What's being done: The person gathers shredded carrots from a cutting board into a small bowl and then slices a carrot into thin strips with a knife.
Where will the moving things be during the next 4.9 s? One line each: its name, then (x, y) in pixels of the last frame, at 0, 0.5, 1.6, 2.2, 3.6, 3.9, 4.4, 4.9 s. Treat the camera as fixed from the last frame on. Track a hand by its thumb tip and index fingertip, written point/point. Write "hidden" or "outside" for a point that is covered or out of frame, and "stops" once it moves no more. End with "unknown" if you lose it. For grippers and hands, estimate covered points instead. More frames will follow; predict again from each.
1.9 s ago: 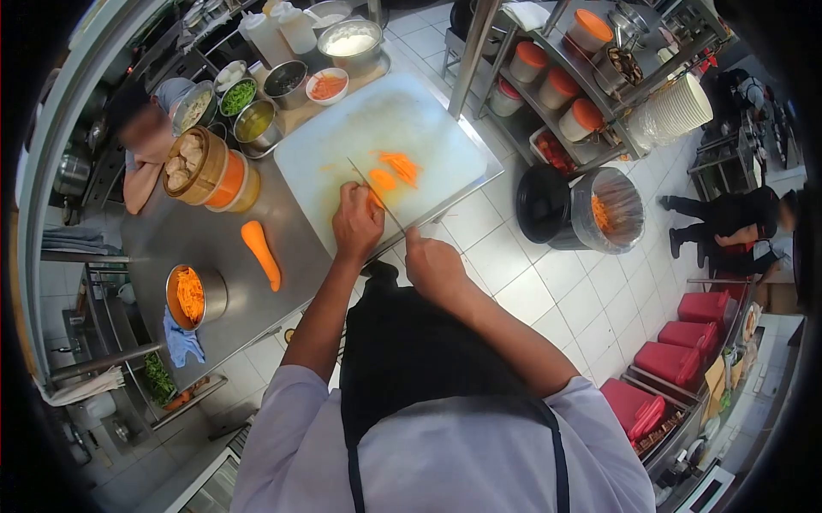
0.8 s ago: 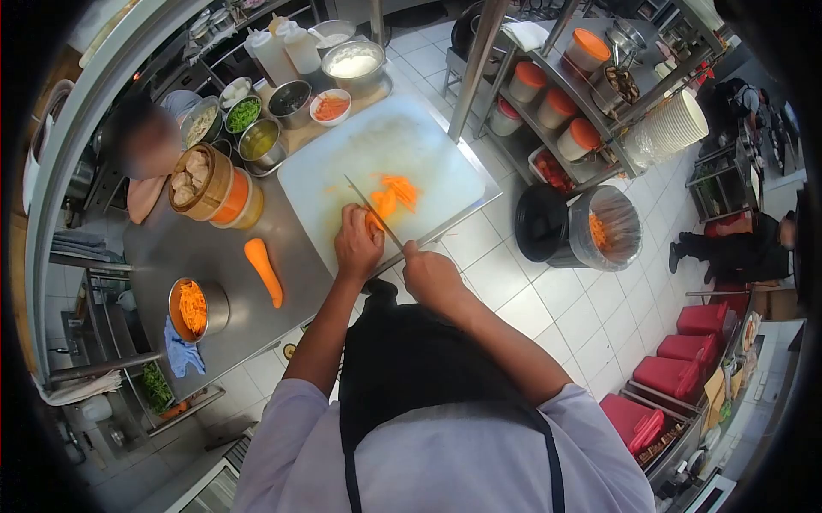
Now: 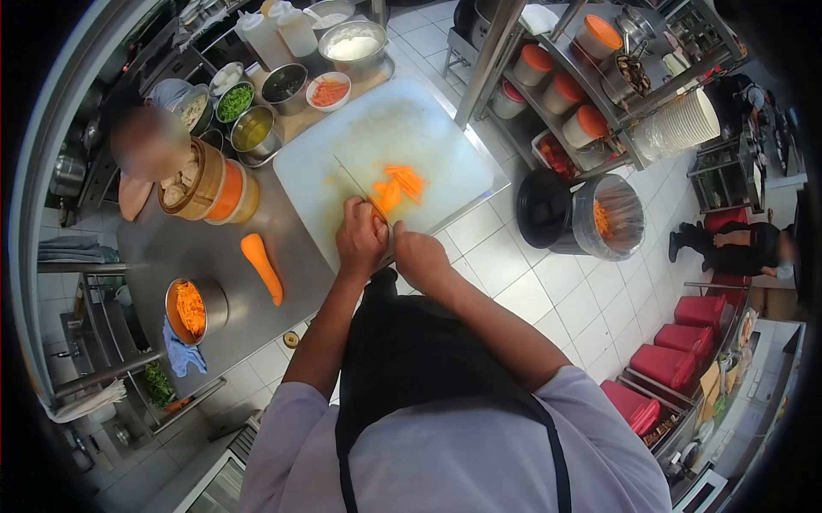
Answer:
kitchen knife: (366, 196) (376, 197) (380, 213) (371, 197) (368, 199) (379, 204) (380, 219) (367, 202)
right hand: (404, 246)/(404, 240) (405, 250)/(412, 244) (421, 273)/(423, 266) (407, 249)/(413, 243) (403, 245)/(410, 239) (416, 262)/(423, 254) (421, 279)/(426, 269) (405, 251)/(407, 247)

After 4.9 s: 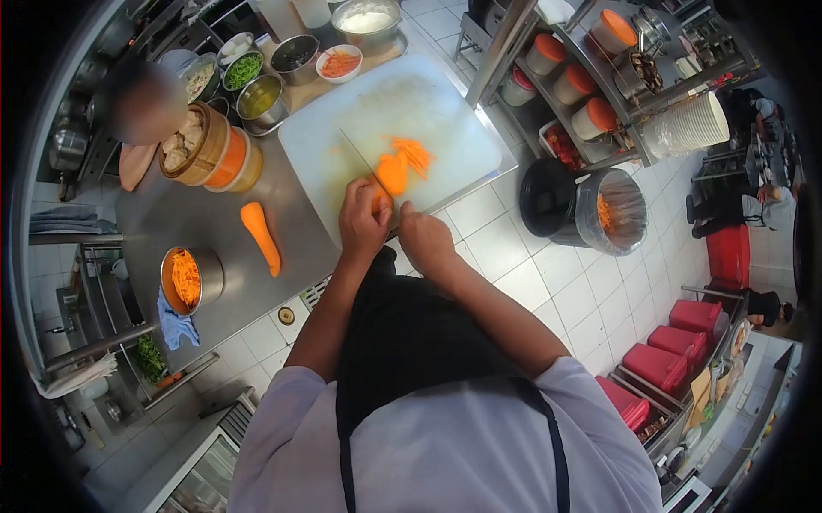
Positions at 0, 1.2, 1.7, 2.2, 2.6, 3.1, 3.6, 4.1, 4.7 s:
kitchen knife: (372, 173) (370, 173) (366, 170) (373, 178) (387, 184) (385, 193) (384, 192) (375, 181) (376, 174)
right hand: (409, 225)/(411, 222) (410, 231)/(413, 224) (402, 217)/(405, 214) (408, 225)/(412, 220) (425, 243)/(432, 237) (425, 254)/(431, 247) (422, 253)/(429, 247) (413, 240)/(417, 235) (412, 235)/(420, 229)

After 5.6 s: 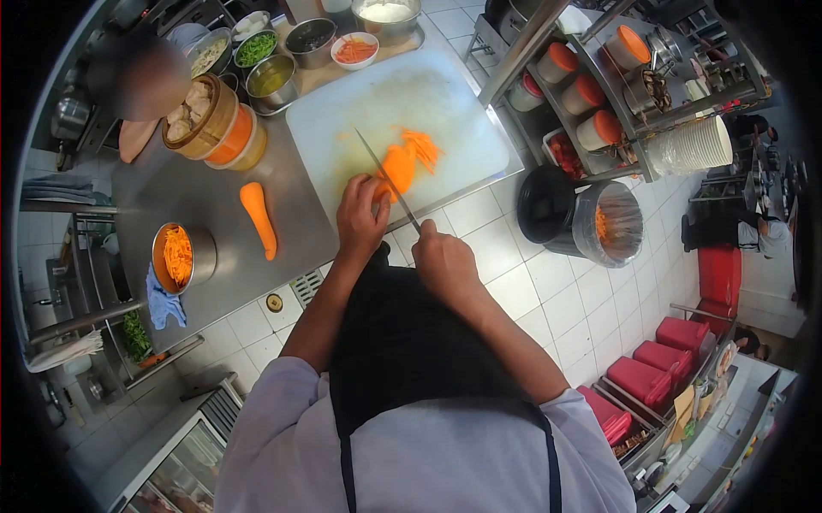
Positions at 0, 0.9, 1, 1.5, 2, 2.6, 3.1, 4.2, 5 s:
kitchen knife: (389, 181) (380, 167) (380, 161) (388, 183) (378, 166) (386, 183) (376, 170) (391, 172) (385, 184)
right hand: (422, 245)/(430, 241) (411, 222)/(417, 217) (413, 224)/(420, 219) (421, 245)/(429, 241) (408, 221)/(413, 216) (420, 245)/(428, 241) (411, 233)/(416, 226) (419, 236)/(428, 231) (418, 246)/(424, 240)

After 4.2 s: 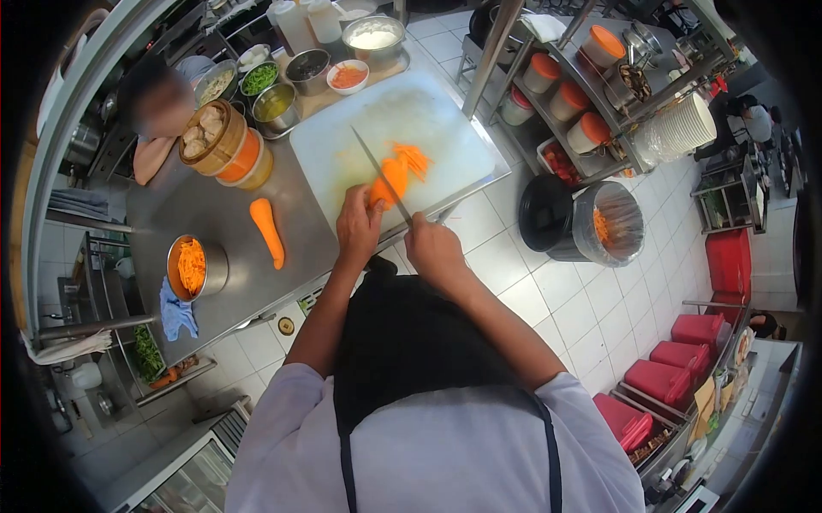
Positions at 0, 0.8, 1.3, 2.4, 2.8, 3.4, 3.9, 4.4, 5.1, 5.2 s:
kitchen knife: (383, 178) (379, 190) (371, 181) (382, 195) (375, 184) (375, 186) (377, 191) (370, 181) (380, 184) (382, 191)
right hand: (412, 234)/(420, 230) (412, 245)/(417, 239) (402, 228)/(405, 224) (418, 250)/(422, 243) (407, 237)/(412, 233) (410, 239)/(417, 236) (410, 243)/(415, 240) (403, 228)/(405, 222) (414, 235)/(419, 233) (414, 242)/(422, 239)

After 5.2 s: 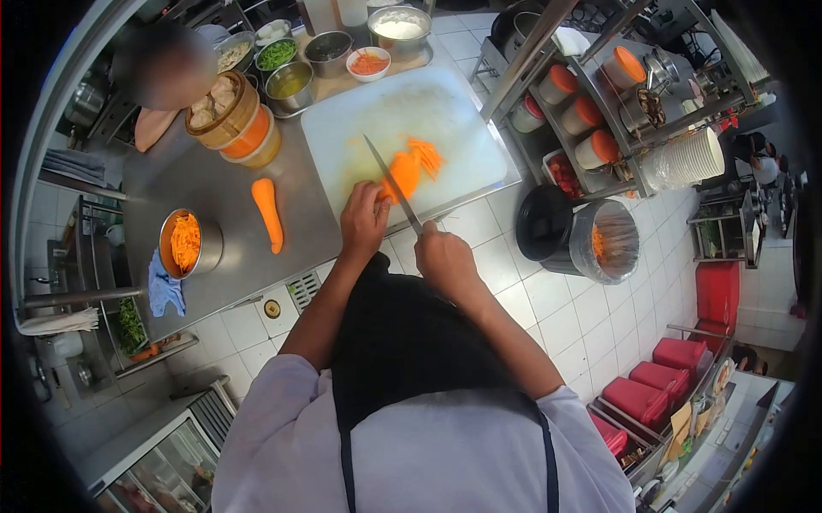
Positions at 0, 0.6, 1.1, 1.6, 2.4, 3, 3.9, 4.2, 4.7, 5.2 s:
kitchen knife: (394, 186) (393, 189) (388, 184) (387, 182) (379, 175) (388, 173) (394, 195) (394, 197) (385, 184) (381, 180)
right hand: (422, 241)/(430, 239) (423, 248)/(429, 246) (415, 236)/(419, 235) (416, 239)/(423, 236) (408, 227)/(412, 224) (411, 226)/(419, 228) (428, 251)/(434, 252) (428, 255)/(433, 255) (416, 242)/(419, 238) (410, 229)/(415, 229)

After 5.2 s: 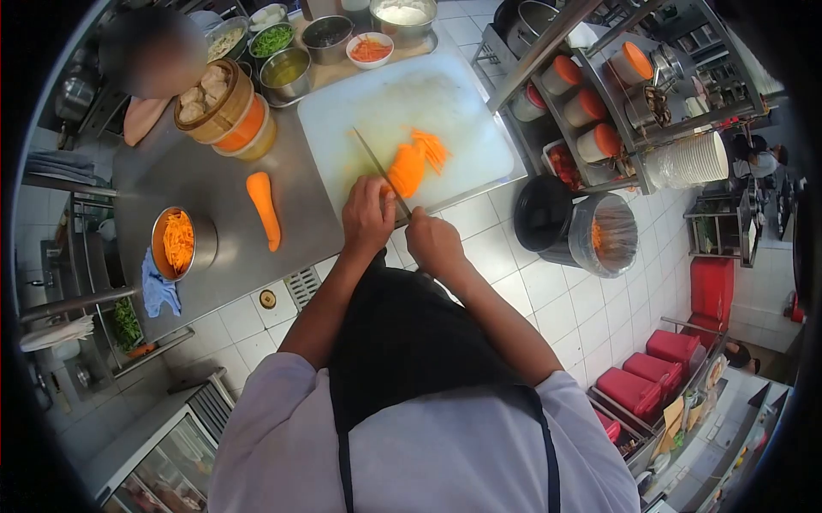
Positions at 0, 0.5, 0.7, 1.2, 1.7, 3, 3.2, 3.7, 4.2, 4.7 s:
kitchen knife: (384, 174) (394, 187) (393, 188) (386, 177) (380, 170) (393, 175) (394, 182) (387, 175) (382, 169) (380, 171)
right hand: (415, 227)/(420, 226) (430, 248)/(430, 242) (430, 250)/(429, 243) (418, 237)/(419, 232) (411, 223)/(413, 215) (423, 235)/(426, 230) (425, 238)/(427, 233) (418, 234)/(419, 226) (408, 222)/(412, 214) (410, 225)/(411, 213)

